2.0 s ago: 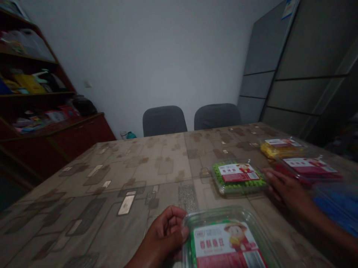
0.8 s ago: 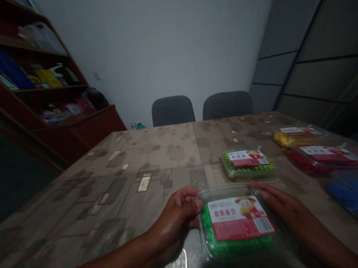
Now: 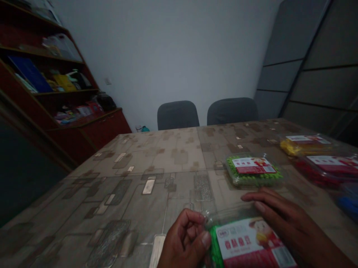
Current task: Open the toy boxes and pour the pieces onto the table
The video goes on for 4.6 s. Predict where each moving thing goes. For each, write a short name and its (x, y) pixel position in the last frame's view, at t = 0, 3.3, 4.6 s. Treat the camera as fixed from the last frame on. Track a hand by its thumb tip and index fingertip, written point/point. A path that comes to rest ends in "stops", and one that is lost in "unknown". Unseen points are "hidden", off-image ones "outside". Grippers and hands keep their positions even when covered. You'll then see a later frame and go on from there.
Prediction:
clear box of dark green pieces: (252, 245) (246, 254) (257, 246)
left hand: (209, 233)/(203, 229) outside/(203, 230) (228, 263)/(224, 226)

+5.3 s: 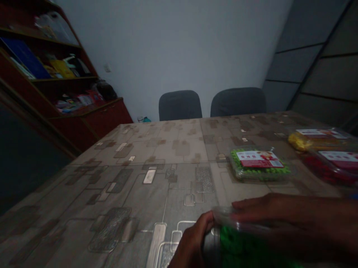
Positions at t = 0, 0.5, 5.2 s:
clear box of dark green pieces: (257, 244) (255, 247) (243, 249)
left hand: (225, 245)/(223, 215) (225, 252)/(216, 212) (206, 228)/(203, 222)

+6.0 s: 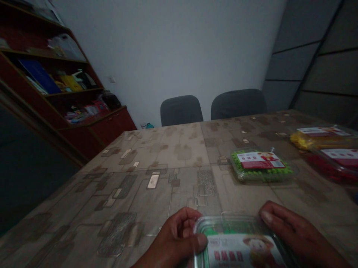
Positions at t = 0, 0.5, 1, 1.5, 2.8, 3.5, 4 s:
clear box of dark green pieces: (243, 253) (243, 255) (245, 256) (246, 255) (251, 264) (239, 237) (239, 233)
left hand: (205, 237)/(201, 224) (203, 233)/(199, 227) (202, 229)/(200, 228) (203, 220)/(202, 218) (199, 236)/(197, 204) outside/(231, 226) outside/(262, 220)
right hand: (263, 208)/(267, 231) (262, 209)/(264, 231) (269, 203)/(259, 225) (265, 208)/(258, 218) (275, 210)/(251, 208) (255, 196)/(244, 201) (263, 199)/(245, 195)

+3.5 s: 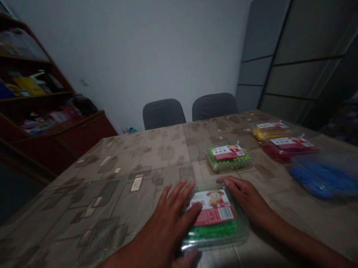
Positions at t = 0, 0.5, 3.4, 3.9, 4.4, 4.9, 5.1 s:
left hand: (193, 249)/(203, 206) (228, 248)/(228, 198) unknown

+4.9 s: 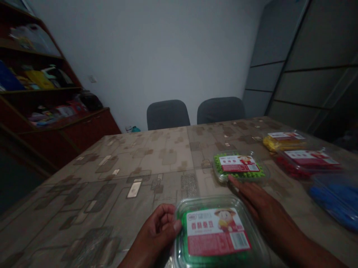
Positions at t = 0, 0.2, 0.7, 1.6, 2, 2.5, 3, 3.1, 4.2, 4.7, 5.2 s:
clear box of dark green pieces: (218, 233) (218, 233) (217, 235) (217, 236) (218, 236) (216, 236) (212, 239) (213, 238) (214, 238) (218, 236) (219, 233)
left hand: (180, 221)/(176, 218) (179, 217)/(176, 217) (180, 222)/(176, 216) (181, 222)/(176, 215) (180, 221)/(177, 212) (171, 217)/(175, 224) (179, 227)/(177, 222) (178, 226)/(178, 221) (178, 227)/(173, 209) (181, 227)/(175, 215) (183, 225)/(178, 211)
right hand: (240, 196)/(229, 178) (244, 187)/(235, 176) (239, 195)/(232, 208) (238, 199)/(224, 197) (240, 200)/(227, 194) (241, 202)/(230, 194) unknown

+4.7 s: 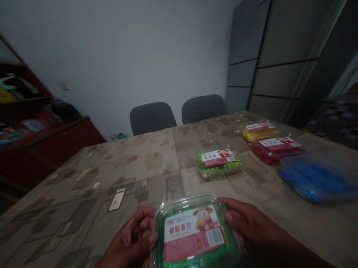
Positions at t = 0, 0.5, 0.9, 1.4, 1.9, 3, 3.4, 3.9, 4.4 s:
clear box of dark green pieces: (194, 234) (196, 231) (213, 214) (239, 202) stops
clear box of lime green pieces: (219, 162) (219, 162) (219, 162) (219, 162) (218, 160) (216, 155) (214, 155) stops
left hand: (161, 231)/(157, 220) (163, 229)/(161, 216) (183, 212)/(177, 202) (212, 198)/(203, 191) (204, 157)/(193, 159) (198, 158)/(191, 156) (195, 163)/(187, 162) (198, 168)/(187, 164) (196, 167)/(187, 166)
right hand: (219, 212)/(207, 213) (222, 207)/(213, 201) (238, 188)/(229, 183) (259, 177)/(253, 178) (244, 152)/(242, 149) (236, 148)/(233, 144) (235, 149)/(232, 141) (229, 156)/(230, 142) (229, 157)/(235, 148)

